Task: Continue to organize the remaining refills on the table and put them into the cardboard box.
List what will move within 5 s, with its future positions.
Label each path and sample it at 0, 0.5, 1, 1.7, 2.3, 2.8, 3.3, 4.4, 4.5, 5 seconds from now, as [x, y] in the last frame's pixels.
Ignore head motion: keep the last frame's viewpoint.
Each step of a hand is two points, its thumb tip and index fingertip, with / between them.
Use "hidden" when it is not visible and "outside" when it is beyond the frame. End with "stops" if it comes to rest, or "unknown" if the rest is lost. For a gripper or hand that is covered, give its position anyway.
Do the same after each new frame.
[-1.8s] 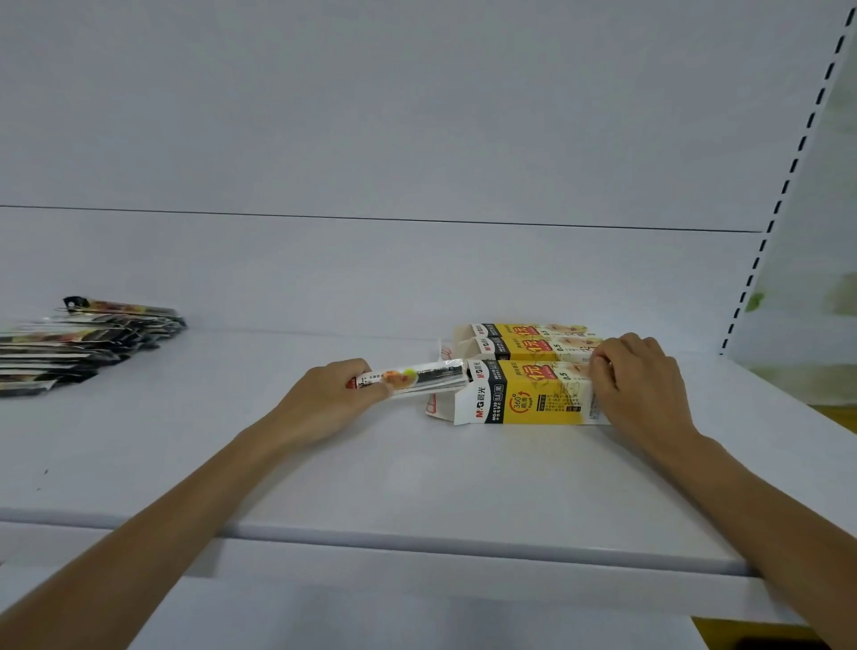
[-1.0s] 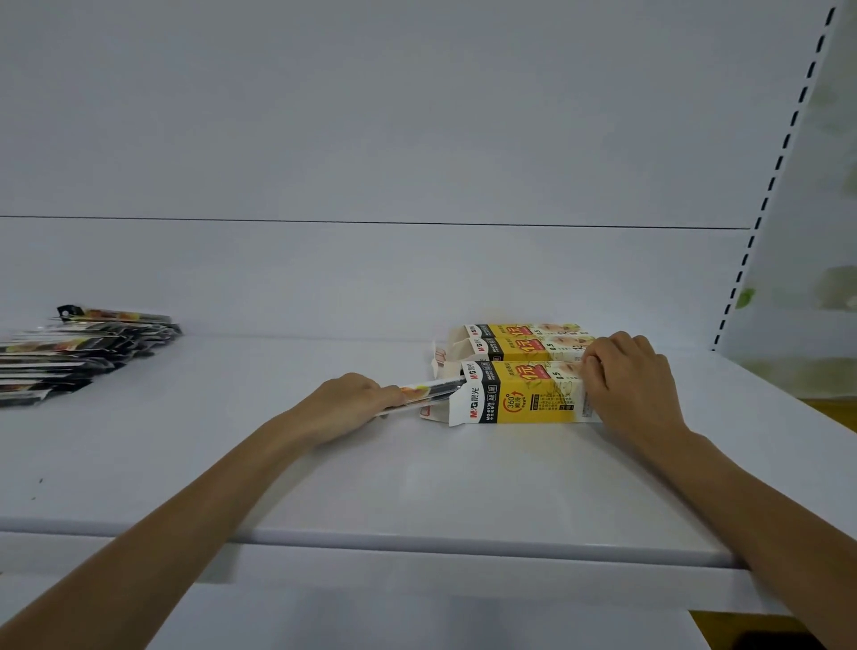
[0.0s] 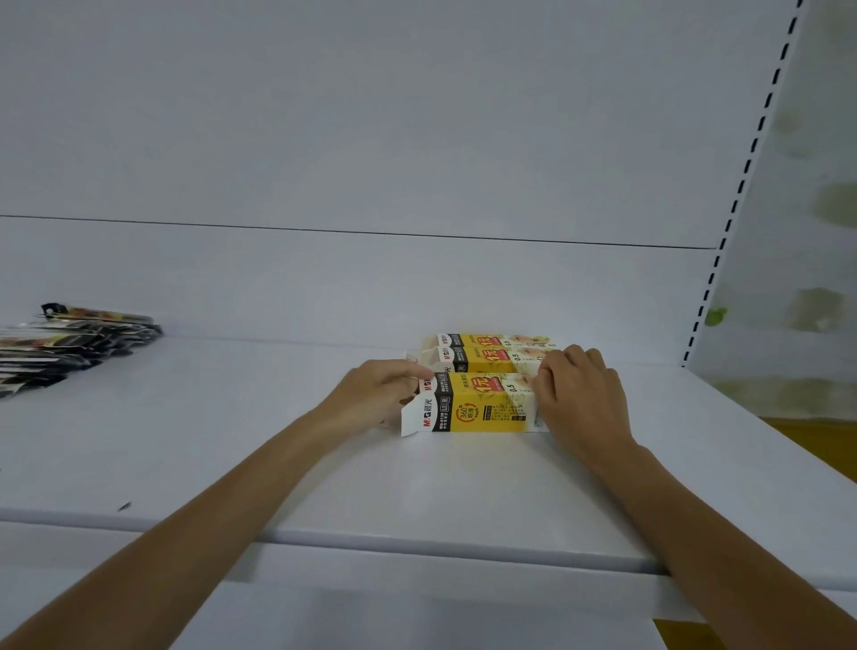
bunch of packaged pen refills: hidden hidden outside outside [1, 395] outside outside outside outside [104, 384]
left hand: [411, 381]/[435, 378] [423, 400]/[428, 394] [336, 377]/[342, 357] outside outside outside outside outside outside [60, 382]/[69, 374]
right hand: [545, 366]/[552, 384] [555, 361]/[569, 376] [454, 300]/[457, 263] outside [9, 349]/[15, 355] outside outside outside outside [28, 367]/[58, 364]

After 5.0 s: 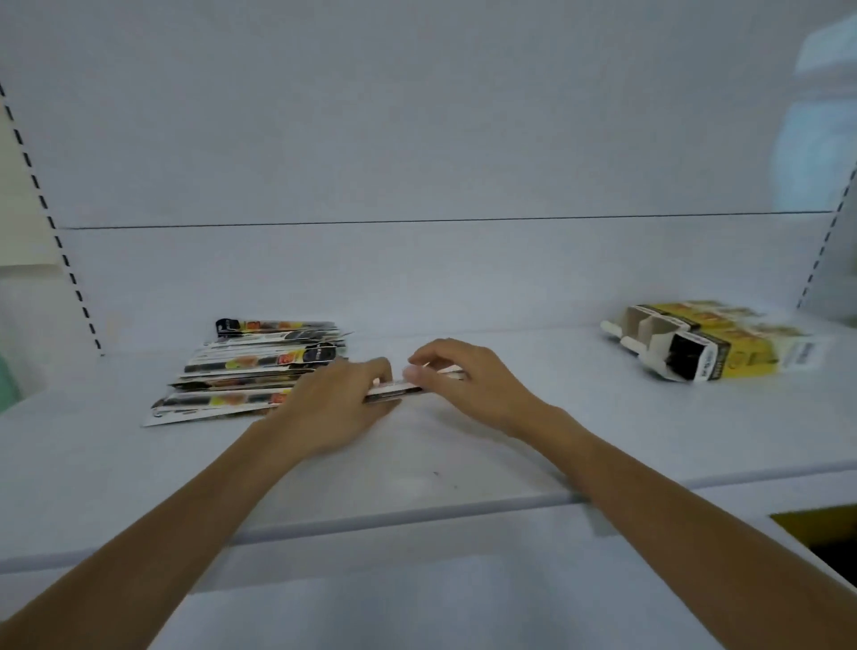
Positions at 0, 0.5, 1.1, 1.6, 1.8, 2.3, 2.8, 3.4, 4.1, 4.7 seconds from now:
yellow cardboard refill box: [741, 355] [741, 355] [709, 357] [713, 359] [715, 357] [715, 356] [717, 357] [754, 352] [757, 354] [771, 351]
bunch of packaged pen refills: [399, 387] [581, 366] [602, 368] [632, 362] [634, 369] [638, 355] [656, 344] [667, 346] [665, 348] [657, 347]
left hand: [403, 387]/[393, 380] [638, 339]/[630, 364] [665, 343]/[656, 360] [680, 343]/[671, 360] [683, 350]/[685, 339] [632, 371]/[626, 355] [690, 342]/[677, 329] [705, 347]/[718, 346] [684, 358]/[694, 339] [689, 344]/[695, 350]
right hand: [402, 373]/[407, 368] [716, 289]/[712, 313] [774, 334]/[783, 340] [771, 324]/[775, 333] [780, 325]/[774, 336] [778, 323]/[767, 337] [775, 325]/[767, 338] [787, 327]/[752, 324] [768, 343]/[751, 319] [790, 342]/[745, 325]

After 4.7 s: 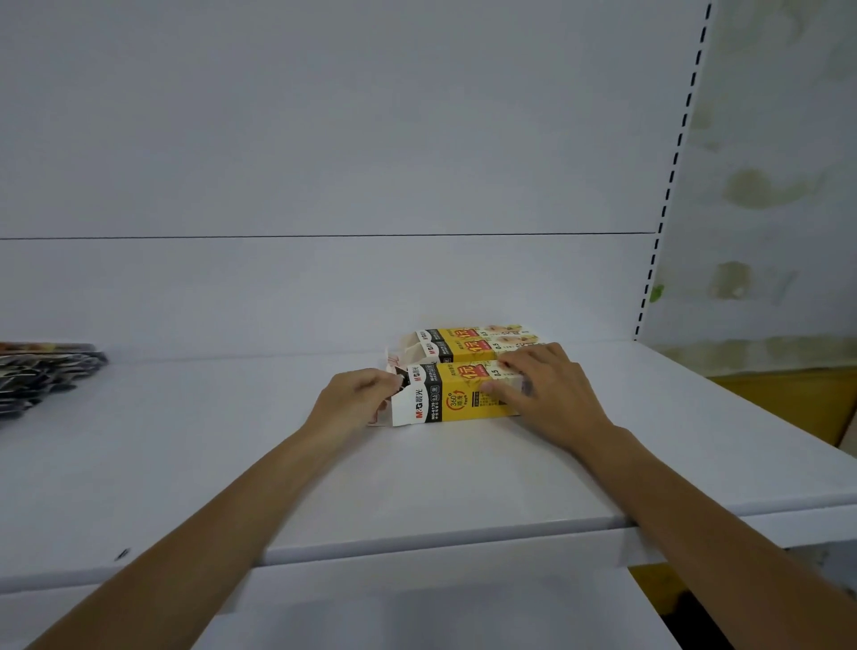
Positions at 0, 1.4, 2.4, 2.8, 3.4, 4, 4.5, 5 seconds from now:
yellow cardboard refill box: [466, 391] [466, 390] [485, 387] [497, 387] stops
left hand: [396, 380]/[407, 387] [397, 394]/[415, 380] [374, 407]/[392, 385] [164, 415]/[189, 384] outside outside outside outside
right hand: [485, 381]/[494, 358] [488, 379]/[496, 355] [503, 366]/[509, 360] [304, 272]/[312, 235] outside outside outside outside

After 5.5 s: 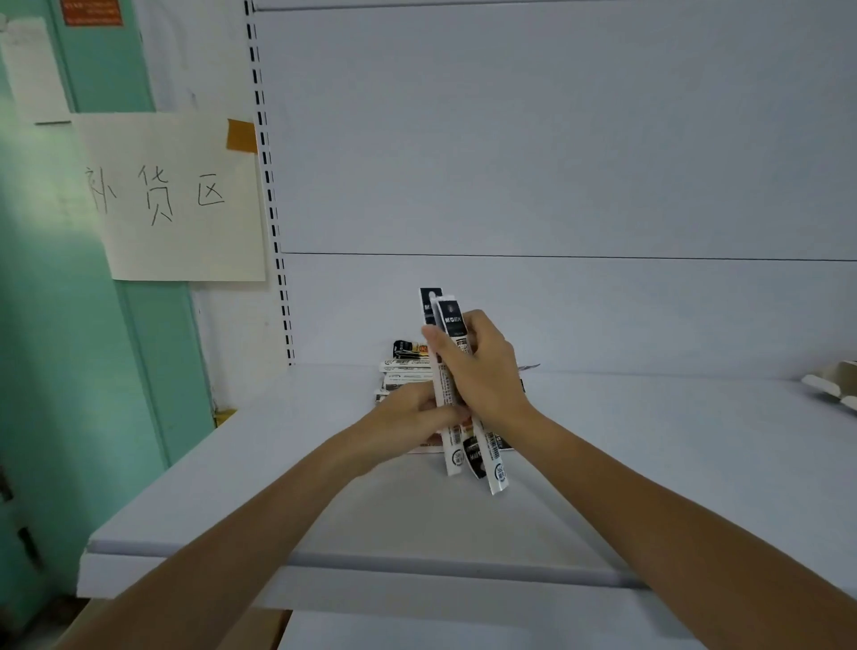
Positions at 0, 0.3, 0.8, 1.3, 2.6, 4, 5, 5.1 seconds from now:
bunch of packaged pen refills: [462, 389] [414, 363] [467, 344] [480, 348] [616, 373] outside outside outside
left hand: [466, 408]/[484, 411] [426, 379]/[431, 378] [400, 355]/[414, 366] [487, 388]/[498, 375] [656, 441]/[594, 457] outside/[855, 417] outside outside
right hand: [426, 323]/[449, 340] [490, 291]/[499, 294] [462, 356]/[475, 363] [447, 313]/[471, 303] [646, 398]/[659, 411] outside outside outside

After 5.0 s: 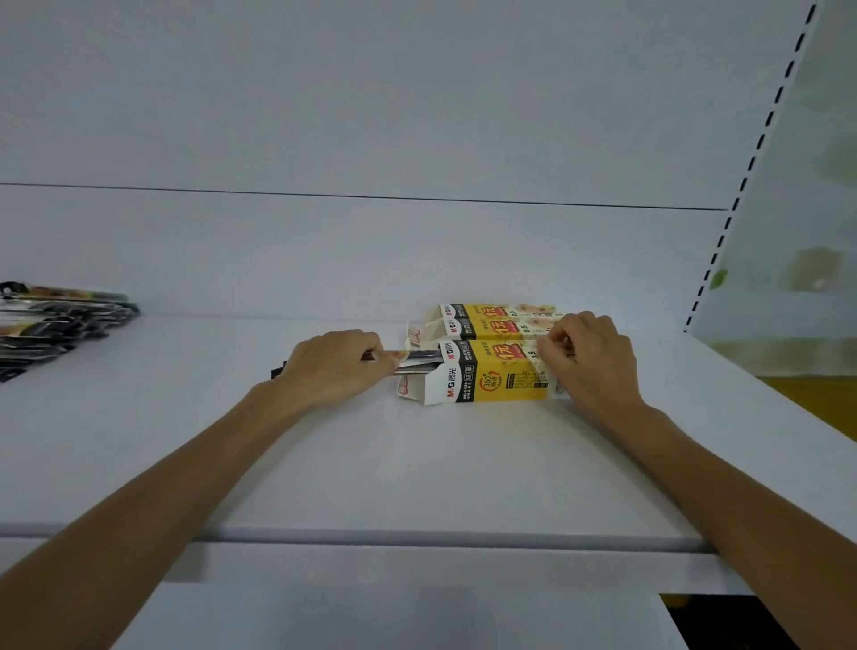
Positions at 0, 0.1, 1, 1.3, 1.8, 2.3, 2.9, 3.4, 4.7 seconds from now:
bunch of packaged pen refills: [382, 363] [390, 362] [399, 365] [427, 356] [411, 359] [423, 356] [420, 349] [420, 357] hidden
left hand: [395, 349]/[373, 367] [395, 355]/[363, 374] [394, 356]/[367, 376] [439, 352]/[428, 369] [365, 348]/[360, 346] [404, 354]/[402, 344] [413, 343]/[413, 336] [420, 355]/[418, 366] [445, 389]/[455, 363]

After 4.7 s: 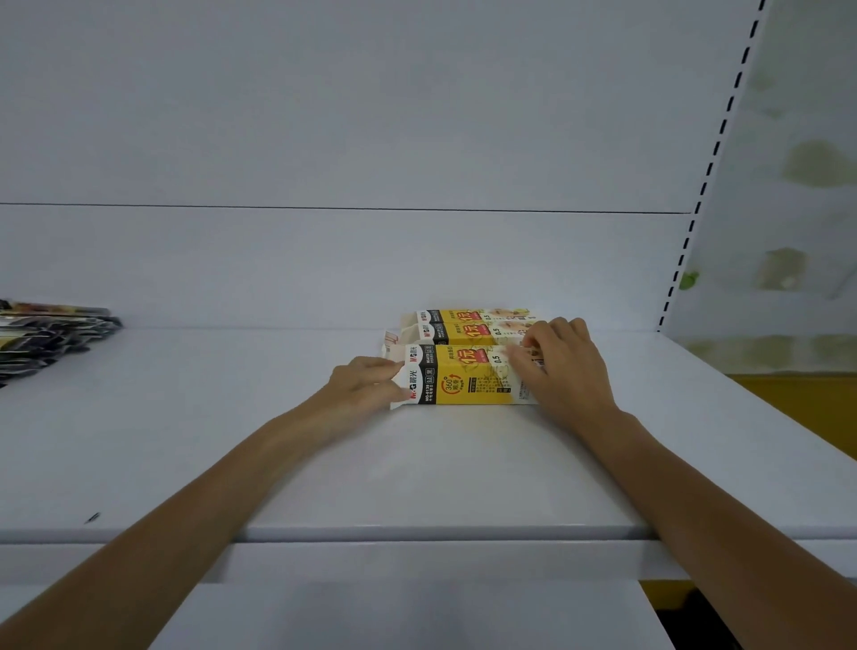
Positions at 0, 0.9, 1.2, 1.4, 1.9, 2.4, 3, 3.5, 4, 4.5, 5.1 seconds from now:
left hand: [411, 391]/[424, 367] [421, 421]/[450, 370] [427, 416]/[450, 378] [426, 422]/[448, 381] [435, 425]/[438, 404] [415, 420]/[401, 373] outside outside outside outside outside
right hand: [511, 345]/[529, 348] [514, 351]/[533, 354] [513, 348]/[533, 354] [517, 349]/[534, 352] [508, 378]/[525, 356] [513, 370]/[521, 331] outside outside [26, 338]/[28, 316] [36, 341]/[40, 336] [27, 343]/[27, 346]

